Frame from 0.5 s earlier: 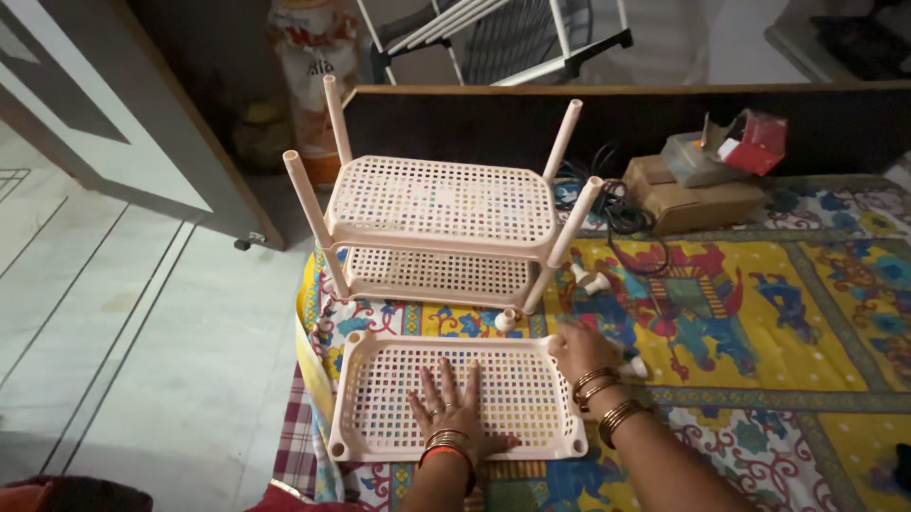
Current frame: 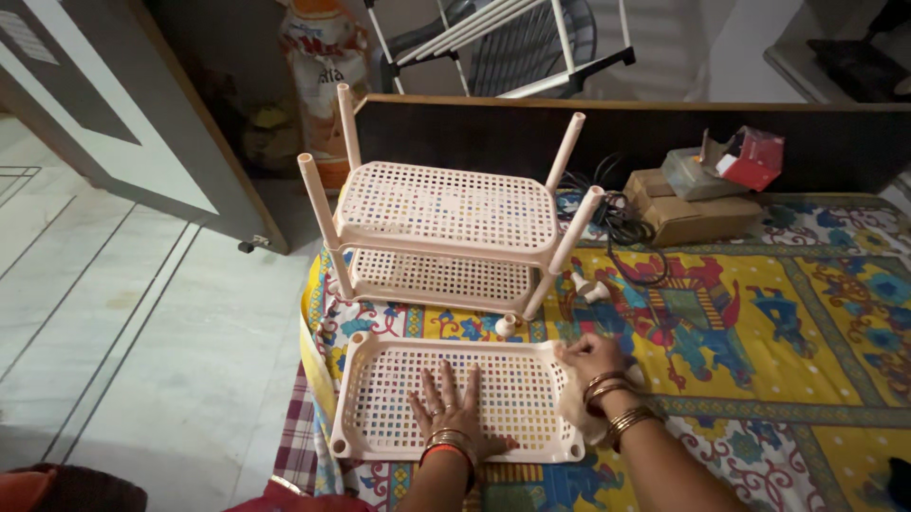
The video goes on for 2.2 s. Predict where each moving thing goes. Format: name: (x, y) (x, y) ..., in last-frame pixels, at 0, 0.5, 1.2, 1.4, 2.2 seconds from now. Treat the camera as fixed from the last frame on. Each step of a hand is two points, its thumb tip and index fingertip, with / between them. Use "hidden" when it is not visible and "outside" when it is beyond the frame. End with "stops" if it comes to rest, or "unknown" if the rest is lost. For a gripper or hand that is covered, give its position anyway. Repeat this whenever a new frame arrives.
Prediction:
small beige cloth: (581, 401) (571, 380) (505, 363) (444, 369) (546, 366)
left hand: (518, 449)/(471, 366) (460, 437)/(434, 365) (357, 381)/(353, 372) (358, 378)/(358, 376) (390, 373)/(389, 375)
right hand: (556, 353)/(575, 358) (578, 338)/(583, 338) (467, 397)/(478, 348) (420, 400)/(403, 355) (541, 379)/(544, 353)

